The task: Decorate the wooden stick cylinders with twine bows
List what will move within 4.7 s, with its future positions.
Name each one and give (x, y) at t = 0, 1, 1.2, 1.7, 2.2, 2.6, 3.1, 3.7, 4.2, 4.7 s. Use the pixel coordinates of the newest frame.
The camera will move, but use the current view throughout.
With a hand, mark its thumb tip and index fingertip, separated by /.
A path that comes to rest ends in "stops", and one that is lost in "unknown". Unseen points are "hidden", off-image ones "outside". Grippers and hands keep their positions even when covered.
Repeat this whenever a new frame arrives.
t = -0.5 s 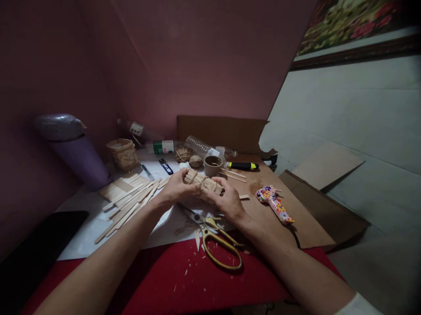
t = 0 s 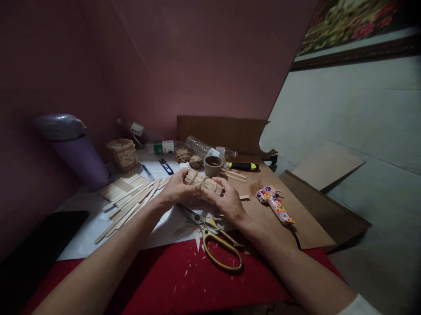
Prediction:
wooden stick cylinder with twine bands: (203, 182) (203, 183) (204, 182) (203, 182) (203, 183) (203, 182) (203, 183) (202, 182) (203, 174) (203, 173)
left hand: (203, 189)/(198, 177) (204, 189)/(198, 177) (204, 188)/(197, 177) (204, 188)/(198, 176) (203, 187)/(198, 177) (203, 188)/(199, 177) (203, 189)/(198, 177) (205, 187)/(200, 178) (195, 165)/(196, 168) (209, 181)/(204, 167)
right hand: (205, 190)/(210, 181) (206, 190)/(210, 180) (205, 189)/(210, 179) (205, 190)/(210, 180) (205, 190)/(210, 180) (204, 190)/(209, 179) (204, 191)/(209, 180) (203, 190)/(209, 180) (210, 182)/(212, 177) (209, 185)/(212, 179)

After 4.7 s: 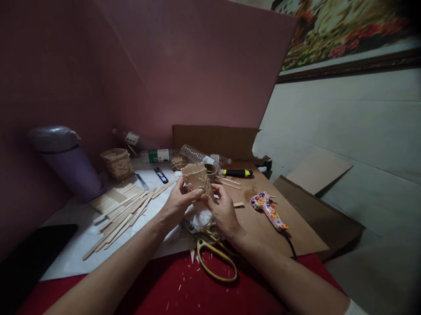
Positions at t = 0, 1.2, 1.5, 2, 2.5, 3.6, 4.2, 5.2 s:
wooden stick cylinder with twine bands: (197, 182) (197, 194) (198, 195) (198, 197) (198, 195) (198, 189) (200, 190) (201, 192)
left hand: (203, 190)/(198, 175) (202, 196)/(207, 183) (201, 198)/(206, 184) (203, 201)/(207, 188) (204, 199)/(207, 185) (202, 194)/(202, 178) (206, 193)/(203, 178) (206, 193)/(203, 179)
right hand: (203, 194)/(206, 187) (209, 197)/(203, 198) (208, 198)/(203, 201) (208, 200)/(206, 202) (208, 199)/(204, 198) (207, 197)/(202, 194) (208, 192)/(207, 193) (208, 192)/(207, 193)

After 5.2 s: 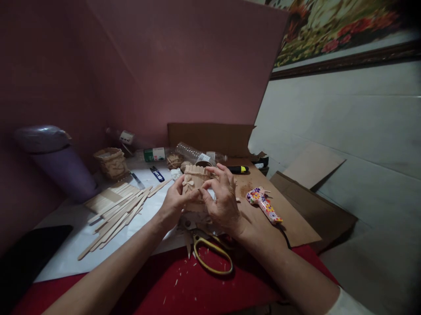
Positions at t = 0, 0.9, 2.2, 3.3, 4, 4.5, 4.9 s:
left hand: (201, 190)/(198, 176) (200, 188)/(198, 175) (203, 191)/(197, 171) (199, 189)/(198, 172) (187, 185)/(196, 179) (191, 186)/(195, 181) (194, 186)/(197, 177)
right hand: (203, 188)/(202, 190) (204, 187)/(203, 188) (205, 188)/(204, 189) (211, 183)/(210, 179) (205, 184)/(207, 176) (208, 187)/(202, 185) (203, 191)/(201, 191)

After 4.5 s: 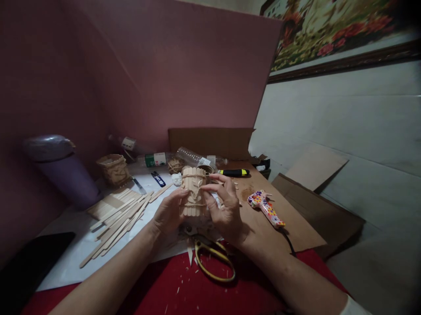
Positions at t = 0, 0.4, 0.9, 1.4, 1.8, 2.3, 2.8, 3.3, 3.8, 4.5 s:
left hand: (191, 191)/(196, 186) (195, 191)/(197, 182) (195, 190)/(199, 181) (178, 185)/(194, 180) (183, 189)/(192, 183) (181, 188)/(197, 185) (180, 186)/(195, 184) (187, 192)/(198, 188) (188, 190)/(198, 189) (183, 189)/(197, 188)
right hand: (208, 192)/(203, 190) (204, 196)/(201, 195) (213, 193)/(209, 193) (252, 178)/(249, 177) (204, 198)/(199, 196) (223, 189)/(220, 186) (225, 179)/(222, 180) (204, 196)/(200, 195) (210, 196)/(206, 195) (212, 187)/(206, 189)

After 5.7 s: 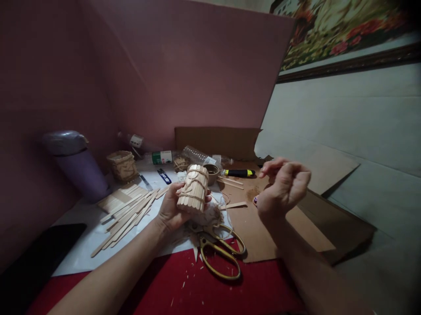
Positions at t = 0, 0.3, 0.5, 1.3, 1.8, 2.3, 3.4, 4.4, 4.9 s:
wooden stick cylinder with twine bands: (194, 188) (194, 188) (194, 188) (200, 192) (196, 188) (200, 193) (202, 193) (195, 186) (197, 189)
left hand: (186, 183)/(204, 184) (187, 184)/(203, 183) (189, 184)/(203, 184) (200, 191)/(206, 181) (189, 185)/(204, 184) (195, 189)/(206, 189) (197, 190)/(206, 188) (190, 184)/(202, 184) (190, 185)/(206, 185)
right hand: (290, 165)/(284, 170) (298, 155)/(287, 171) (246, 164)/(245, 179) (213, 193)/(210, 197) (245, 181)/(242, 188) (211, 194)/(206, 193) (213, 193)/(211, 196) (223, 186)/(221, 191) (256, 162)/(255, 171)

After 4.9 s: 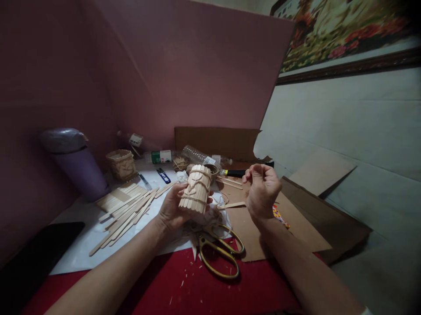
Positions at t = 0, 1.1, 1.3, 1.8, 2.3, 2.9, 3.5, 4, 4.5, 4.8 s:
wooden stick cylinder with twine bands: (196, 188) (199, 192) (199, 191) (199, 190) (195, 187) (169, 172) (183, 185) (185, 189) (191, 186) (194, 187)
left hand: (189, 184)/(206, 184) (194, 190)/(203, 186) (193, 189)/(203, 183) (195, 188)/(202, 182) (195, 186)/(198, 181) (172, 171)/(172, 167) (179, 193)/(184, 172) (188, 180)/(187, 184) (188, 181)/(192, 180) (195, 180)/(197, 175)
right hand: (255, 162)/(254, 171) (206, 195)/(212, 202) (209, 192)/(215, 199) (207, 198)/(205, 200) (237, 176)/(236, 178) (211, 190)/(211, 197) (208, 194)/(208, 200) (210, 190)/(211, 196) stops

